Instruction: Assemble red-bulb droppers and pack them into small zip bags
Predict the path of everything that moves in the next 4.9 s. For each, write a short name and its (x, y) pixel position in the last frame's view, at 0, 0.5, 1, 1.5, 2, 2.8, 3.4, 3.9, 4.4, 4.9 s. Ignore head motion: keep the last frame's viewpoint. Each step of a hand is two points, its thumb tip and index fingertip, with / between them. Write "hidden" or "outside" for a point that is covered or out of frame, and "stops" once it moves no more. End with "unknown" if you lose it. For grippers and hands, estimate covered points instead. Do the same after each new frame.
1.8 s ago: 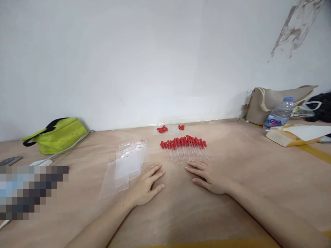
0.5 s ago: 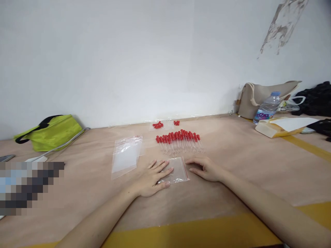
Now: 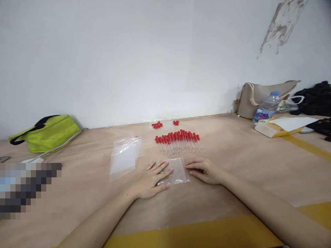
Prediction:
red-bulb dropper: hidden hidden hidden (182, 135) (198, 143) (182, 167) (172, 171) stops
red-bulb dropper: hidden hidden hidden hidden hidden hidden hidden (183, 135) (197, 153) (194, 156)
right hand: (192, 172)/(184, 169) (192, 189)/(179, 175) (194, 186)/(185, 177) (178, 132)/(180, 130) (203, 128)/(204, 132) (189, 166)/(190, 162) (192, 142)/(191, 142) (183, 128)/(184, 130) (203, 142)/(206, 145) (199, 147)/(202, 150)

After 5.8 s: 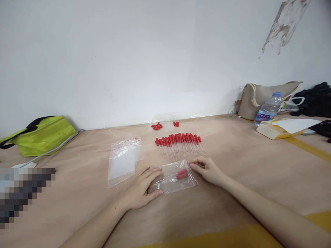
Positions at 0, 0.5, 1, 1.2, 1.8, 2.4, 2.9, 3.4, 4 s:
red-bulb dropper: hidden (187, 139) (190, 134) (202, 144) (189, 164) (177, 171) (173, 171) stops
red-bulb dropper: hidden hidden hidden hidden hidden hidden hidden (182, 138) (202, 156)
right hand: (191, 165)/(188, 165) (186, 133)/(184, 132) (191, 125)/(190, 128) (207, 132)/(208, 135) (197, 156)/(200, 157) (187, 167)/(189, 163) (188, 146)/(188, 146) (179, 135)/(180, 137) (207, 145)/(211, 148)

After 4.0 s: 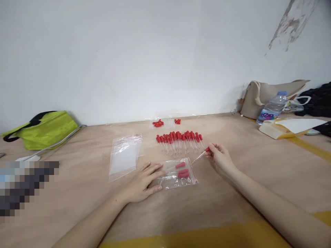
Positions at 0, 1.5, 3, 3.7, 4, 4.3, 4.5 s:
red-bulb dropper: (203, 154) (174, 169) (174, 169) hidden hidden hidden hidden
red-bulb dropper: hidden (188, 143) (203, 159) (202, 160) (190, 167) (181, 172) (176, 174)
right hand: (208, 143)/(212, 146) (186, 141)/(187, 142) (201, 155)/(205, 148) (201, 157)/(206, 155) (194, 164)/(198, 160) (188, 171)/(191, 170) (190, 168)/(186, 168)

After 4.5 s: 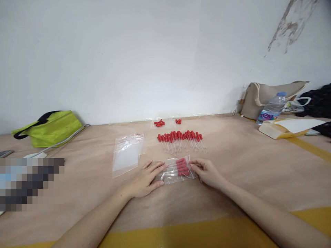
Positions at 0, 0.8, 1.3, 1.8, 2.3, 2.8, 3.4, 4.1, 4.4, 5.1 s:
small clear zip bag: (174, 170) (175, 170) (224, 132) (220, 138) (224, 139) stops
small clear zip bag: hidden (125, 161) (126, 151) (126, 153) (181, 180) (182, 181) (169, 172) (170, 170) (168, 170) (172, 169)
red-bulb dropper: hidden hidden hidden hidden (199, 140) (203, 133) (199, 153) (183, 165) (179, 169) (173, 171)
left hand: (163, 183)/(168, 165) (162, 183)/(168, 164) (138, 157)/(127, 151) (129, 156)/(127, 155) (158, 187)/(165, 173) (163, 184)/(173, 176) (168, 188)/(173, 169) (170, 182)/(174, 165) (170, 181)/(175, 165) (164, 178)/(170, 168)
right hand: (190, 166)/(187, 166) (184, 159)/(189, 161) (237, 131)/(233, 129) (227, 139)/(231, 139) (197, 138)/(201, 141) (200, 131)/(201, 135) (196, 150)/(204, 142) (187, 163)/(187, 160) (185, 170)/(186, 167) (183, 168)/(180, 172)

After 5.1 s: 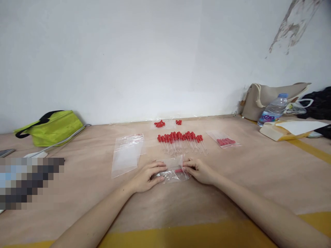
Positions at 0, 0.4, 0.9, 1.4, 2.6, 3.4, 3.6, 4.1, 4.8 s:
red-bulb dropper: hidden hidden (180, 138) (196, 148) (173, 170) stops
red-bulb dropper: hidden hidden hidden hidden hidden (185, 137) (197, 149) (184, 159) (174, 167)
right hand: (183, 169)/(180, 173) (189, 146)/(187, 146) (179, 134)/(179, 135) (200, 135)/(202, 134) (189, 155)/(188, 157) (185, 139)/(184, 131) (194, 144)/(199, 133) (191, 155)/(193, 153) (184, 161)/(182, 162)

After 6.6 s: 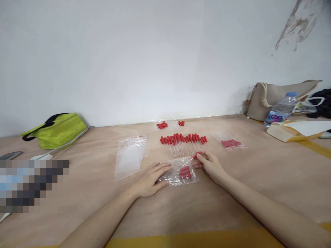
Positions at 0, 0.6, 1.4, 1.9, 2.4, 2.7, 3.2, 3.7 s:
red-bulb dropper: (191, 160) (180, 167) (177, 166) (177, 166) (177, 166) (177, 166) hidden hidden
red-bulb dropper: hidden hidden (188, 145) (202, 149) (200, 154) (188, 162) (177, 169) hidden
right hand: (196, 154)/(198, 153) (189, 165)/(185, 168) (192, 142)/(191, 138) (201, 144)/(206, 134) (198, 153)/(205, 148) (195, 156)/(193, 156) (190, 163)/(187, 153) (187, 166)/(189, 169)

